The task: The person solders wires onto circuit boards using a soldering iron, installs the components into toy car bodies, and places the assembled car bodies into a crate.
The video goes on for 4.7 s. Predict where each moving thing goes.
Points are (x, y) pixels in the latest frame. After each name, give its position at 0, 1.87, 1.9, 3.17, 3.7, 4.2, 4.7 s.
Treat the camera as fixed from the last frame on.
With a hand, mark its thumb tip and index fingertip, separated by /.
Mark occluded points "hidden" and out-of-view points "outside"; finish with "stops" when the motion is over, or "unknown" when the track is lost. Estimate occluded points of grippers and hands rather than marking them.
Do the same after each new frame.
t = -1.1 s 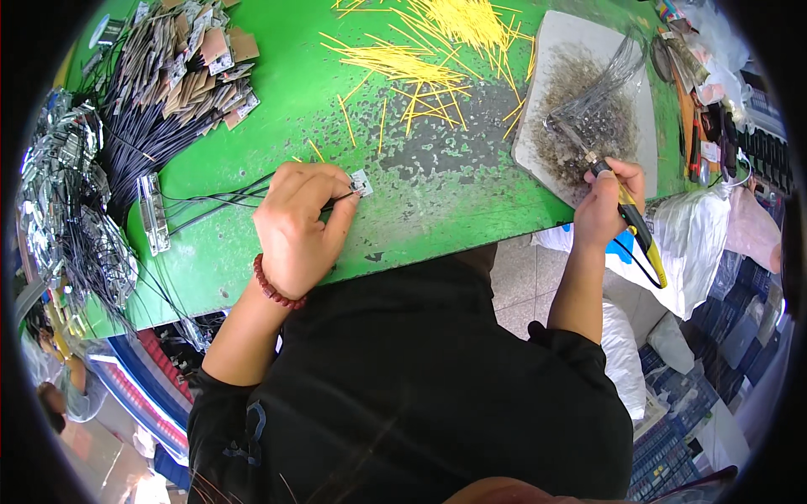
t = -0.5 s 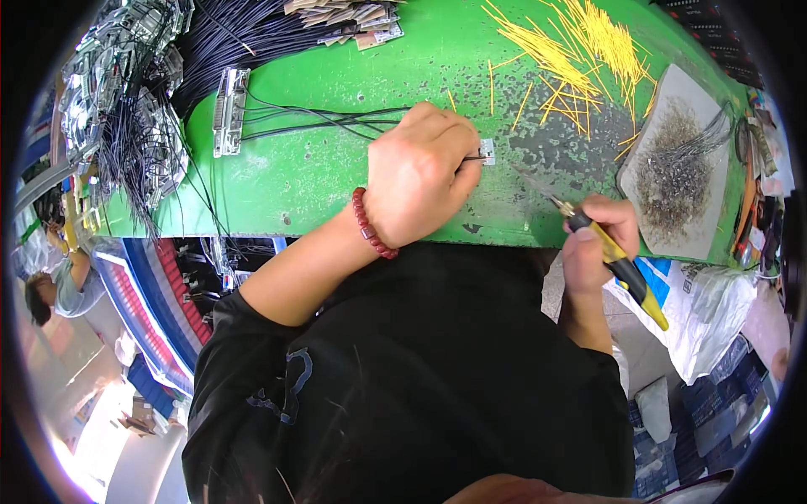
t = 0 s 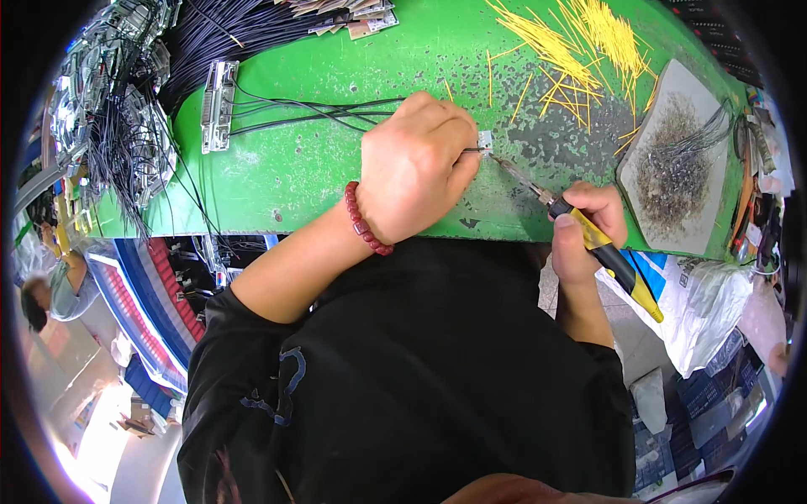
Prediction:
yellow and black soldering iron: (585, 229) (585, 226) (584, 224) (553, 174) (549, 189) (539, 187) (574, 199)
right hand: (556, 214)/(570, 199) (556, 207)/(566, 191) (554, 207)/(565, 191) (506, 138)/(520, 105) (507, 153)/(525, 125) (498, 149)/(512, 119) (545, 167)/(554, 133)

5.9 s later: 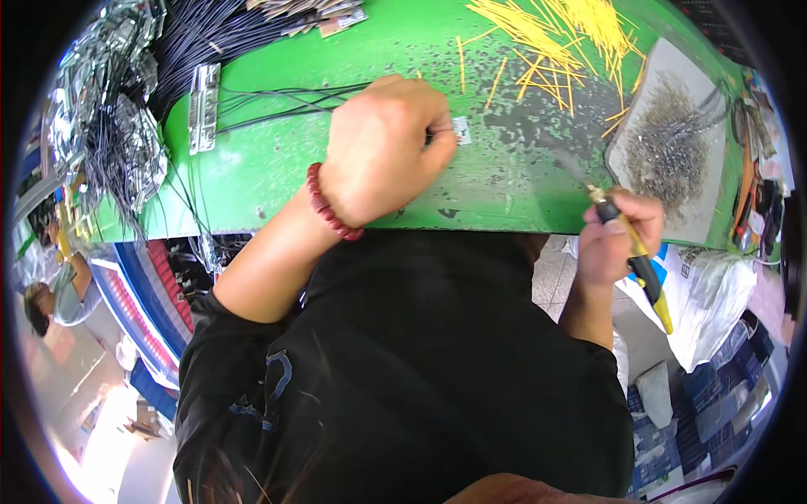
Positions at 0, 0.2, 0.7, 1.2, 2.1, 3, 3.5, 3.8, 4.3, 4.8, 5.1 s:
yellow and black soldering iron: (620, 231) (575, 221) (565, 216) (562, 212) (569, 212) (566, 204) (578, 204) (579, 194) (572, 199) (579, 182) (595, 189)
right hand: (616, 218)/(621, 198) (549, 205)/(562, 184) (535, 201)/(550, 181) (531, 197)/(547, 179) (542, 196)/(553, 178) (535, 190)/(549, 172) (550, 191)/(562, 170) (553, 182)/(568, 157) (539, 164)/(541, 137) (552, 143)/(554, 126) (576, 151)/(582, 129)

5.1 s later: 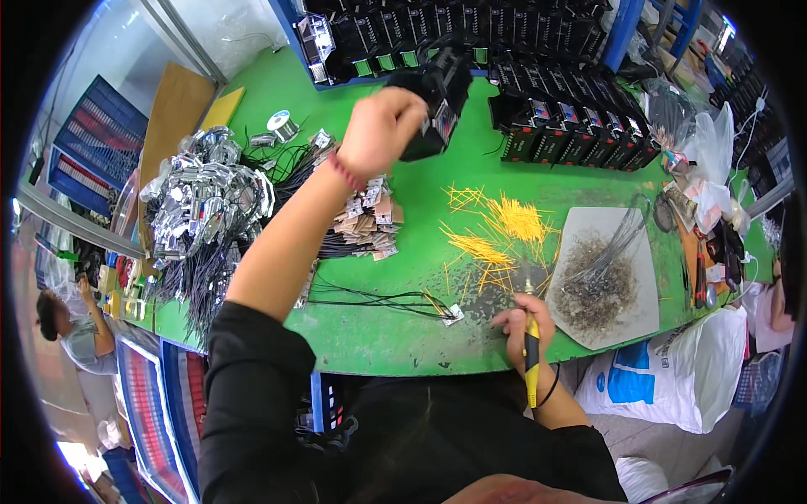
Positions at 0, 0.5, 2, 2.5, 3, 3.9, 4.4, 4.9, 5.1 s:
yellow and black soldering iron: (531, 330) (537, 221) (494, 322) (499, 331) (502, 331) (500, 330) (498, 328) (497, 327) (490, 323)
black toy car body: (431, 101) (460, 261) (403, 262) stops
left hand: (421, 116)/(418, 116) (387, 321)/(385, 314) (450, 313)/(448, 310) stops
right hand: (514, 312)/(517, 299) (512, 213)/(512, 188) (464, 308)/(473, 291) (468, 316)/(477, 304) (473, 316)/(482, 302) (471, 314)/(480, 300) (473, 315)/(479, 297) (466, 316)/(475, 297) (460, 314)/(468, 293)

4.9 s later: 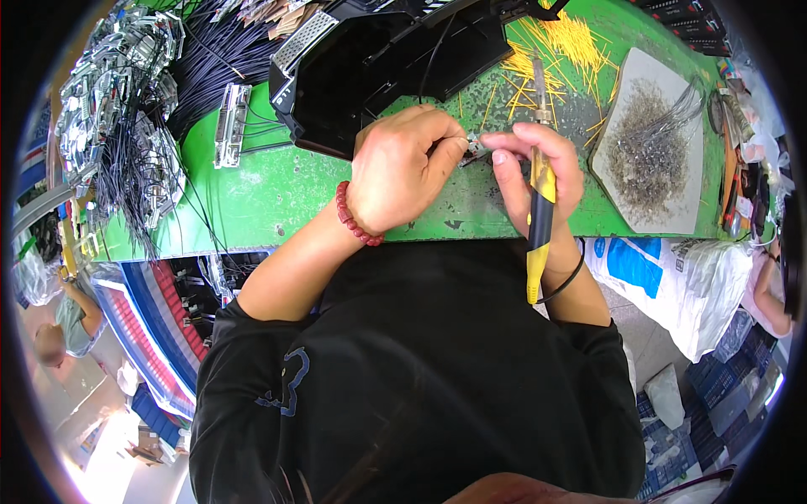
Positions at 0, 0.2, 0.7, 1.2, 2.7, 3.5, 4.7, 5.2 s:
yellow and black soldering iron: (542, 180) (531, 172) (533, 177) (533, 186) (665, 235) (667, 224) (568, 209) (564, 205)
right hand: (491, 155)/(511, 127) (480, 151)/(500, 120) (483, 151)/(504, 121) (494, 151)/(511, 130) (674, 232)/(664, 179) (653, 191)/(661, 189) (537, 193)/(552, 179) (532, 191)/(546, 177)

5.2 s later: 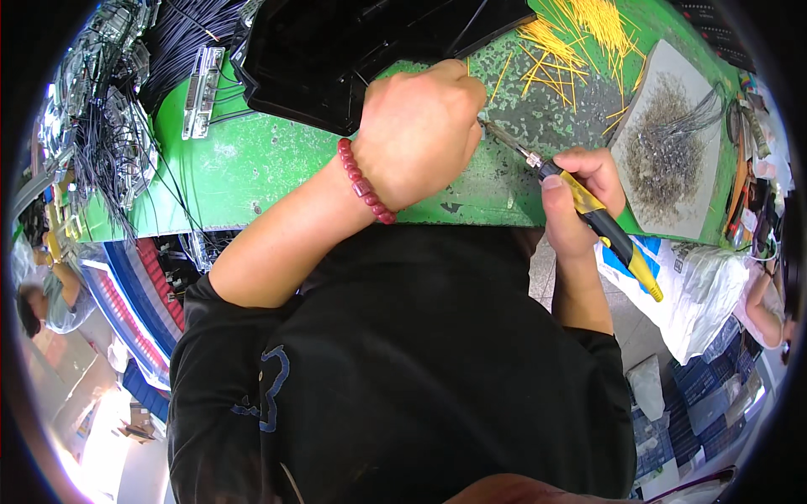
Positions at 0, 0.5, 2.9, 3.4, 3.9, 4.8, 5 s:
yellow and black soldering iron: (577, 198) (584, 196) (577, 205) (582, 189) (541, 158) (536, 170) (570, 172)
small circuit board with black wires: (482, 123) (480, 125) (479, 124) (476, 123) (490, 122) (491, 100) (491, 100)
left hand: (463, 113)/(453, 115) (463, 111)/(453, 115) (464, 111)/(447, 116) (458, 111)/(450, 113) (467, 136)/(476, 105) (454, 147)/(497, 128) (472, 155)/(486, 146)
right hand: (543, 178)/(559, 164) (554, 175)/(571, 163) (545, 182)/(563, 168) (548, 167)/(572, 134) (513, 125)/(527, 111) (507, 145)/(509, 124) (522, 143)/(548, 121)

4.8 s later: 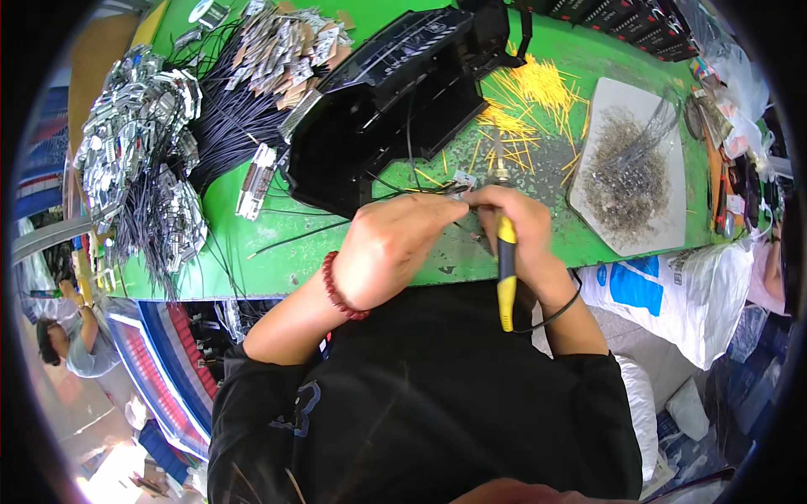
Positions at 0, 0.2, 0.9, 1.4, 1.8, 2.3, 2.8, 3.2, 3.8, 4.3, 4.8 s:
yellow and black soldering iron: (506, 227) (531, 222) (537, 223) (533, 222) (520, 235) (617, 257) (649, 243) (645, 242) (561, 248) stops
left hand: (435, 221)/(460, 202) (451, 225)/(459, 216) (464, 219)/(458, 218) (459, 228)/(457, 225) (456, 228)/(451, 220) (453, 195)/(451, 191) (453, 195)/(449, 191) (450, 196)/(446, 191) (454, 192)/(452, 188) stops
right hand: (482, 212)/(477, 196) (491, 208)/(506, 186) (483, 221)/(513, 184) (479, 231)/(500, 184) (476, 230)/(492, 200) (623, 251)/(599, 212) (635, 213)/(639, 206) (634, 217)/(636, 208) (534, 235)/(542, 222) (526, 233)/(536, 221) (534, 236)/(542, 222)

